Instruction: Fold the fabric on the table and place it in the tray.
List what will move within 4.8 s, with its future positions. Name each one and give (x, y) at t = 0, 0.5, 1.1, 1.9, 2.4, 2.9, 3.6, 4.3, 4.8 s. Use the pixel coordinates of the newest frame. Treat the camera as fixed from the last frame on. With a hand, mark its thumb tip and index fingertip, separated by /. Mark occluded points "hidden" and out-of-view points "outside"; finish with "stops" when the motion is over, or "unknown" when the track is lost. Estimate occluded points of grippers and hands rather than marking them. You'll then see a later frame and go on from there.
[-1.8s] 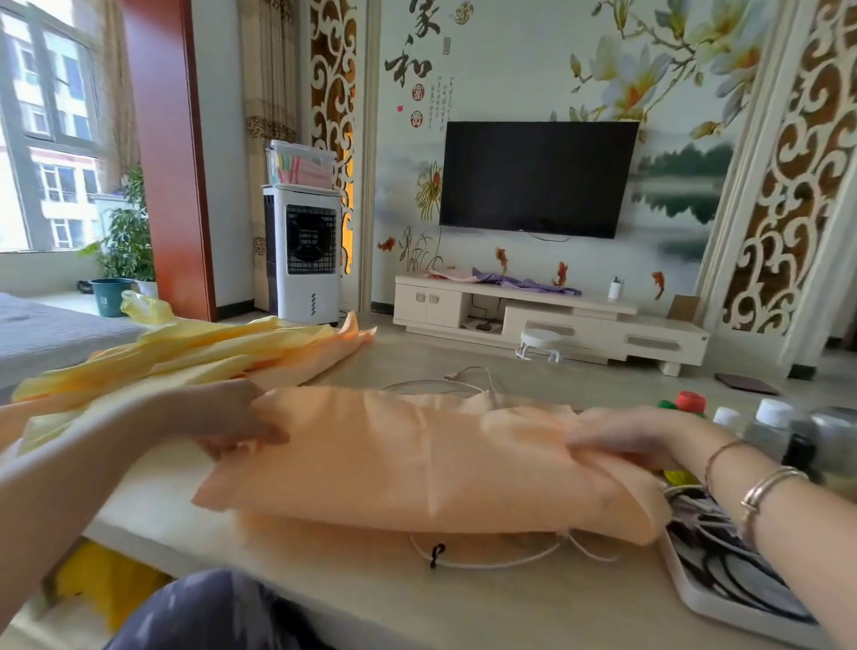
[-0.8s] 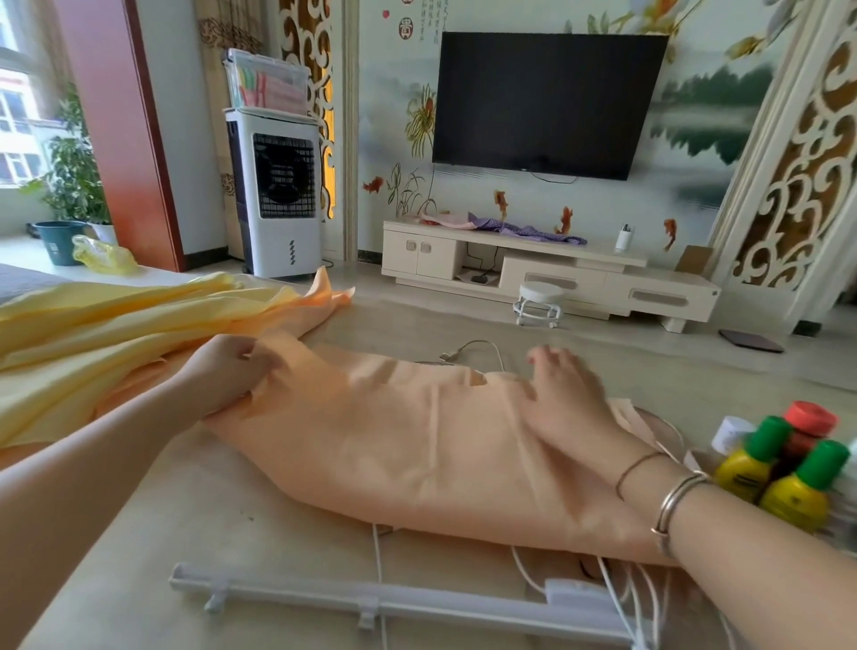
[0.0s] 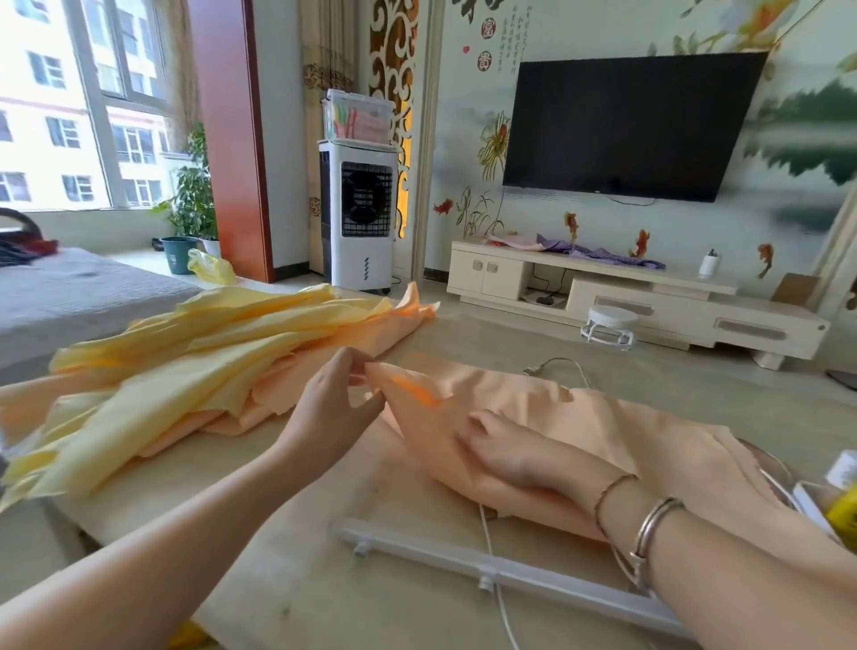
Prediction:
peach fabric piece: (562, 442) (556, 440) (485, 465) (508, 461) (528, 457) (536, 447) (519, 447) (509, 440) (481, 433)
left hand: (386, 388)/(377, 367) (324, 343)/(331, 361) (340, 391)/(349, 381) (374, 372)/(387, 362) (444, 410)/(453, 410) (445, 480)/(483, 450) (390, 401)/(390, 418) (398, 392)/(404, 353) (605, 451)/(577, 447)
right hand: (452, 426)/(466, 416) (442, 421)/(455, 407) (583, 412)/(575, 402) (608, 398)/(608, 392) (543, 452)/(538, 414) (628, 515)/(588, 479) (680, 431)/(681, 443) (647, 433)/(654, 404) (694, 445)/(720, 430)

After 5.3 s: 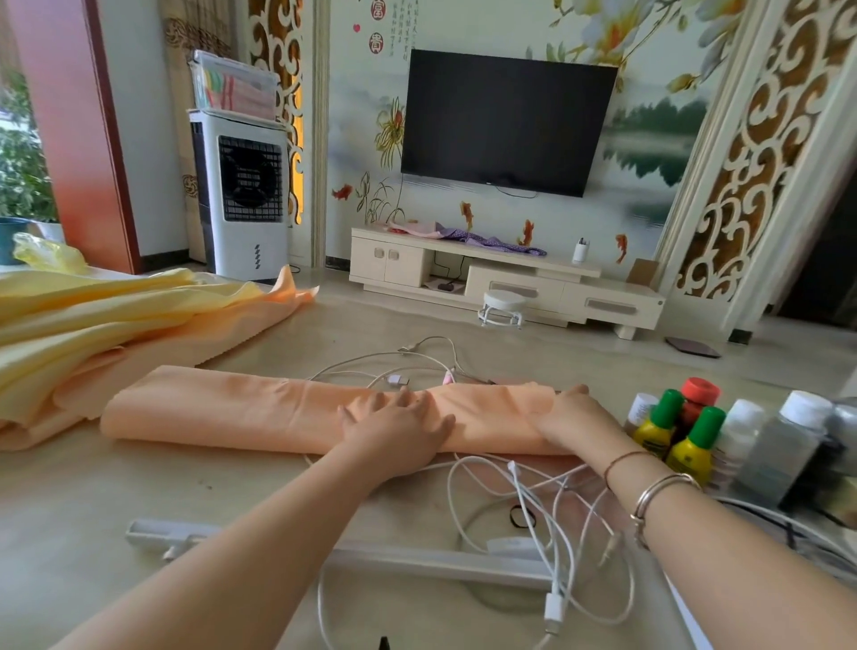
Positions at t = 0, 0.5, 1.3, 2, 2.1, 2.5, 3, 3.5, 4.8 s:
peach fabric piece: (335, 415) (331, 411) (291, 409) (270, 412) (266, 411) (272, 410) (315, 386) (382, 401) (408, 355)
left hand: (451, 412)/(427, 389) (457, 428)/(433, 393) (336, 379)/(336, 375) (190, 387)/(145, 366) (193, 395)/(129, 377) (191, 392)/(140, 392) (327, 347)/(326, 327) (341, 428)/(369, 396) (383, 328)/(418, 306)
right hand: (531, 399)/(578, 394) (511, 349)/(517, 353) (361, 375)/(357, 370) (344, 398)/(357, 391) (337, 398)/(343, 382) (301, 423)/(315, 391) (348, 396)/(334, 394) (414, 377)/(423, 378) (453, 269)/(444, 285)

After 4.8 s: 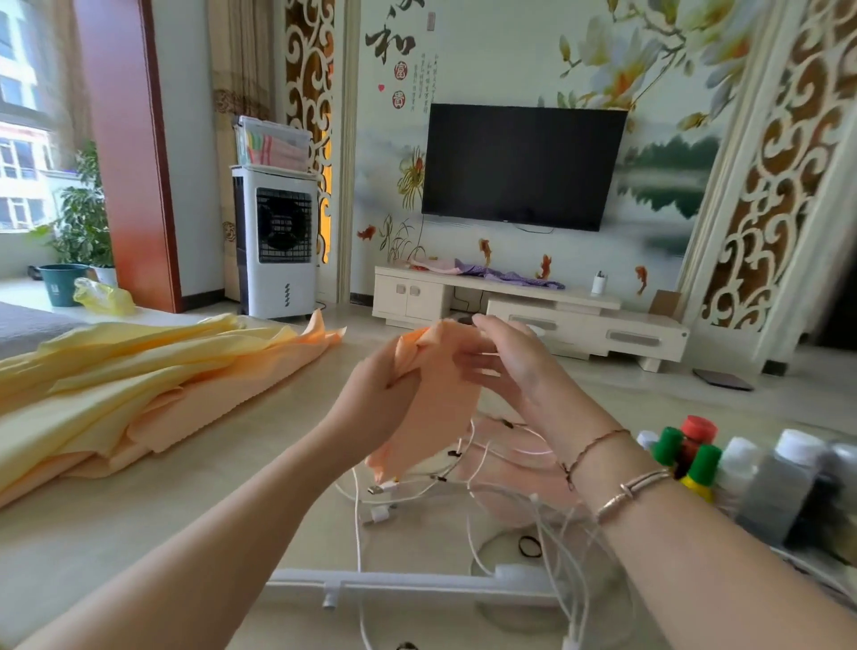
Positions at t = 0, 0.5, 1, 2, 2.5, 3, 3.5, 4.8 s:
peach fabric piece: (428, 399) outside outside outside hidden hidden hidden hidden
peach fabric piece: (221, 391) (221, 391) (221, 391) (221, 391) (221, 391) (221, 391) (134, 395) (412, 428)
left hand: (408, 372)/(438, 353) (778, 382)/(764, 367) outside (763, 513)/(772, 495) (327, 382)/(343, 369) (109, 438)/(120, 438) (189, 408)/(204, 408) (408, 368)/(419, 317)
right hand: (468, 320)/(460, 333) outside/(824, 415) outside outside (436, 411)/(424, 400) (255, 433)/(248, 431) (254, 431)/(228, 406) (509, 317)/(496, 317)

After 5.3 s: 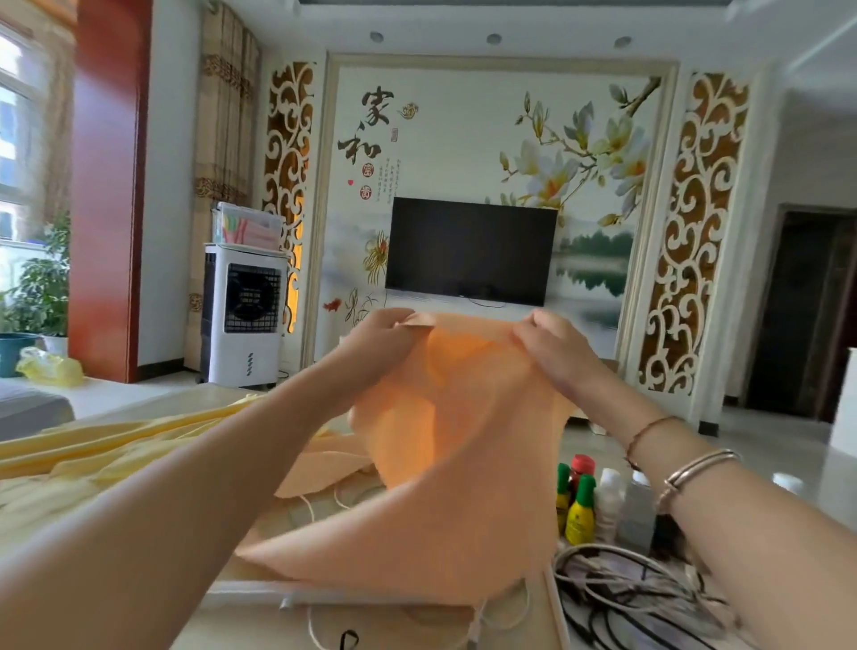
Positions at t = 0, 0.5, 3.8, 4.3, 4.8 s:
peach fabric piece: (455, 469) (406, 532) (325, 502) (322, 499) (288, 502)
left hand: (421, 333)/(435, 345) (303, 392)/(279, 420) unknown
right hand: (510, 319)/(514, 337) (516, 465)/(510, 485) (401, 560)/(375, 527) (434, 496)/(425, 506) (405, 459)/(403, 463)

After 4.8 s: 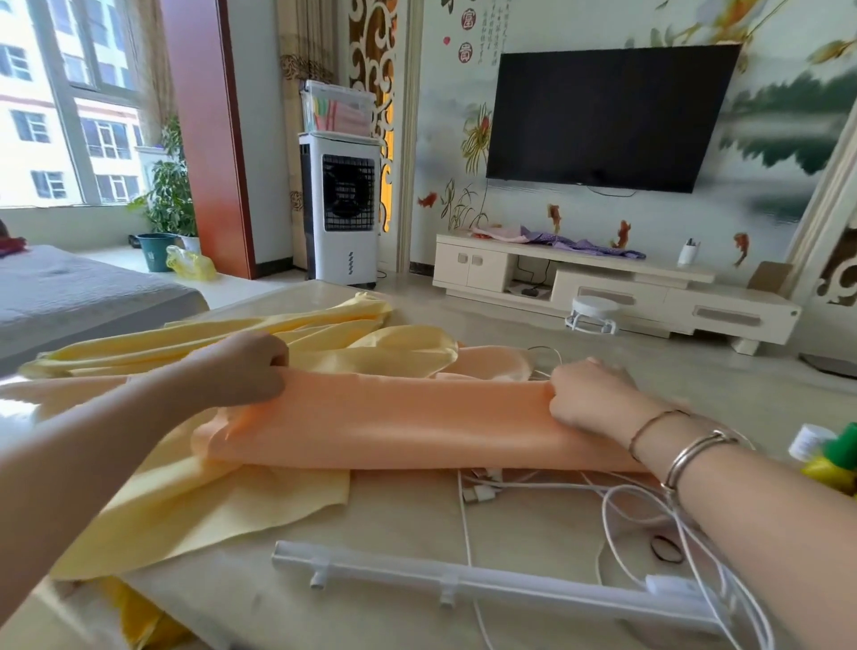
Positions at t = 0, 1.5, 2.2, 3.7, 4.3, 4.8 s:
peach fabric piece: (415, 422) (408, 424) (366, 422) (379, 419) (397, 409) (418, 392)
left hand: (271, 377)/(274, 386) (547, 448)/(515, 409) (454, 358)/(477, 388) (291, 398)/(243, 413) (334, 338)/(282, 316) (411, 381)/(338, 383)
right hand: (564, 386)/(556, 389) (618, 417)/(642, 414) (480, 365)/(481, 365) (419, 436)/(423, 403) (414, 437)/(415, 398) (429, 431)/(413, 400)

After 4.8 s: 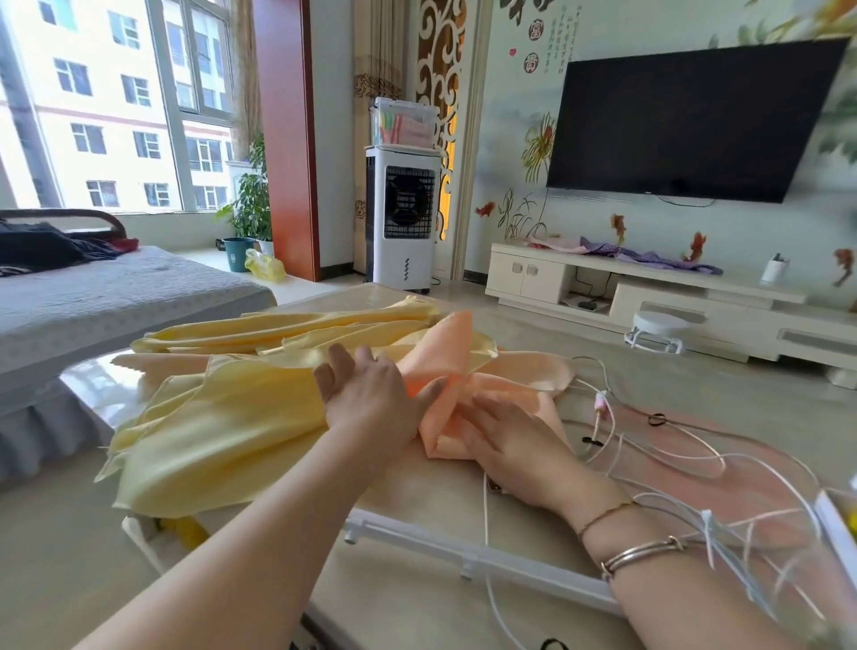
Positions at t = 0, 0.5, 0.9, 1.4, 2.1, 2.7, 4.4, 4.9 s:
peach fabric piece: (455, 389) (493, 391) (505, 396) (520, 415) (505, 411) outside hidden hidden
left hand: (448, 377)/(382, 374) (468, 401)/(465, 345) (458, 387)/(474, 364) (461, 432)/(524, 407) (503, 480)/(521, 436) (691, 268)/(708, 246) outside (710, 430)/(729, 426)
right hand: (463, 426)/(450, 397) (466, 433)/(448, 392) (469, 430)/(455, 404) (546, 372)/(561, 398) (543, 408)/(563, 386) (801, 313)/(800, 301) outside outside

